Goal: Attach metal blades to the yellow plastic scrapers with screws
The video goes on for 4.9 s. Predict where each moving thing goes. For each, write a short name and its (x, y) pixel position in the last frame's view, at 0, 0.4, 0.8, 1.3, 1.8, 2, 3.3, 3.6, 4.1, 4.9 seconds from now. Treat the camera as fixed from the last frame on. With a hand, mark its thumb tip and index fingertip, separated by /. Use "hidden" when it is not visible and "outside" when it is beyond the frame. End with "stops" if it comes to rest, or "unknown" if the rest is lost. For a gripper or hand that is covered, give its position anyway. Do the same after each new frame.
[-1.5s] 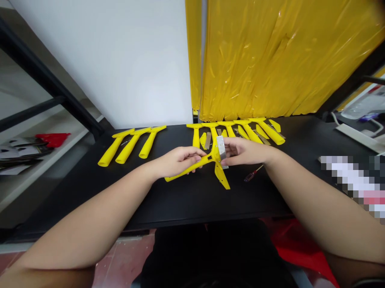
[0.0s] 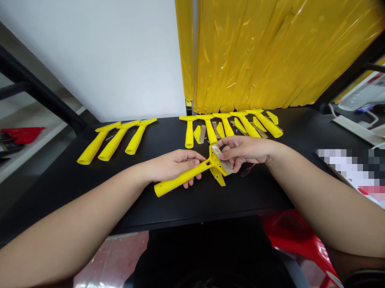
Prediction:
yellow plastic scraper handle: (192, 172) (185, 165) (180, 159) (177, 168) (180, 176) (181, 177) (165, 148) (168, 139) (168, 136) (166, 129)
yellow plastic clamp plate: (218, 176) (218, 176) (218, 176) (218, 176) (218, 176) (218, 176) (209, 176) (209, 175) (206, 175) (184, 174)
metal scraper blade: (223, 159) (234, 154) (235, 162) (238, 155) (226, 161) (224, 167) (219, 178) (219, 177) (214, 177) (194, 174)
left hand: (204, 163)/(208, 163) (198, 155)/(202, 155) (188, 151)/(193, 146) (189, 163)/(195, 155) (195, 168)/(199, 158) (195, 169)/(200, 158) (171, 139)/(171, 137) (173, 132)/(174, 129) (174, 125)/(175, 123) (192, 192)/(201, 180)
right hand: (217, 160)/(214, 152) (231, 157)/(223, 143) (233, 164)/(226, 152) (239, 156)/(231, 147) (223, 162)/(221, 154) (219, 166)/(218, 157) (222, 197)/(203, 173) (221, 196)/(202, 174) (215, 195)/(199, 175) (213, 175)/(210, 164)

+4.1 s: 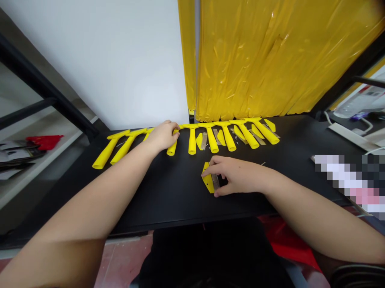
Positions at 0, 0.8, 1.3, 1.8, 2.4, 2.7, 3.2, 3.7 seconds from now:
yellow plastic clamp plate: (208, 178) (188, 177) (182, 166) (180, 160) (180, 157) (180, 152) (181, 148) (181, 144)
metal scraper blade: (215, 181) (197, 178) (189, 167) (187, 160) (186, 155) (187, 150) (187, 146) (188, 142)
left hand: (178, 133)/(179, 130) (195, 195)/(203, 183) (189, 178)/(193, 172) (187, 170)/(187, 165) (187, 164)/(184, 156) (186, 159)/(183, 157) (186, 153)/(182, 151) (185, 147)/(182, 144)
right hand: (216, 198)/(201, 179) (215, 179)/(211, 169) (215, 181)/(211, 171) (216, 181)/(211, 171) (217, 182)/(211, 171) (217, 181)/(211, 171) (217, 181)/(211, 170) (220, 175)/(215, 165)

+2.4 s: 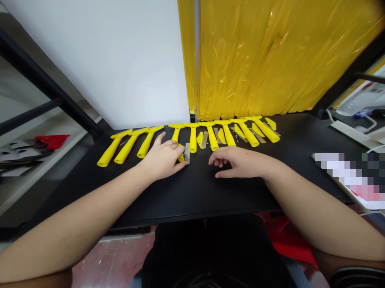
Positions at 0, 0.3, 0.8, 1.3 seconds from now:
yellow plastic clamp plate: (180, 155) (181, 150) (181, 146) (182, 143)
metal scraper blade: (187, 153) (188, 148) (187, 144) (188, 140)
left hand: (187, 162)/(184, 154) (187, 157)/(183, 155) (187, 151)/(183, 149) (186, 146)/(183, 143)

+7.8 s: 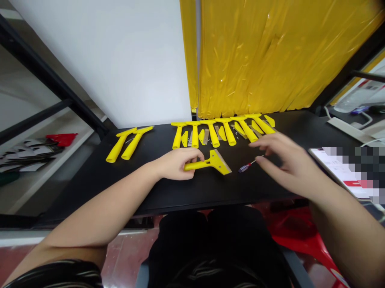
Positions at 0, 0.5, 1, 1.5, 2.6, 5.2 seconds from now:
small red screwdriver: (248, 166) (241, 138) (218, 136) (213, 138) (214, 142) (207, 147)
left hand: (189, 172)/(202, 164) (191, 171)/(207, 166) (206, 170)/(203, 170) (206, 169)/(201, 171) (208, 170)/(208, 164) (208, 170)/(216, 163)
right hand: (257, 161)/(249, 149) (239, 147)/(238, 142) (219, 137)/(219, 126) (214, 141)/(217, 129) (213, 136)/(217, 133) (297, 164)/(302, 158)

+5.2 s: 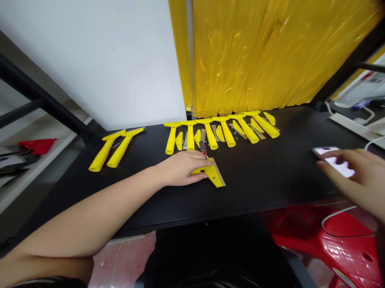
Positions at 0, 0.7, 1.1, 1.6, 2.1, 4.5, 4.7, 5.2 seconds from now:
small red screwdriver: (205, 151) (205, 151) (205, 151) (206, 149) (208, 149) (207, 149) (205, 149) (211, 143)
left hand: (207, 177)/(215, 168) (206, 176)/(215, 167) (205, 176)/(212, 168) (206, 176)/(213, 169) (206, 177)/(211, 168) (206, 177)/(216, 169) (205, 177)/(215, 168) (205, 177)/(205, 173)
right hand: (306, 169)/(309, 160) (191, 145)/(201, 138) (195, 146)/(203, 144) (204, 136)/(211, 137) (207, 133)/(211, 136) (223, 166)/(221, 144) (200, 145)/(203, 148) (211, 127)/(209, 128)

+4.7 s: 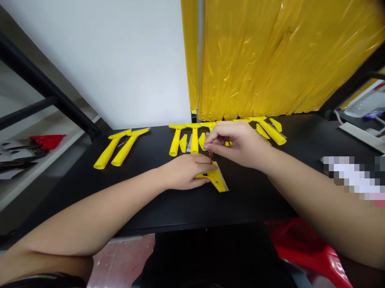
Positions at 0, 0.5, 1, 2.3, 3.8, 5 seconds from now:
small red screwdriver: (211, 153) (216, 147) (217, 149) (216, 150) (217, 149) (229, 160)
left hand: (208, 181)/(218, 172) (208, 181)/(208, 176) (208, 181)/(206, 175) (208, 180)/(215, 173) (209, 181)/(216, 176) (206, 179)/(215, 180)
right hand: (205, 148)/(209, 151) (217, 131)/(215, 132) (215, 127)/(213, 138) (214, 130)/(216, 143) (216, 128)/(213, 141) (239, 139)/(236, 150)

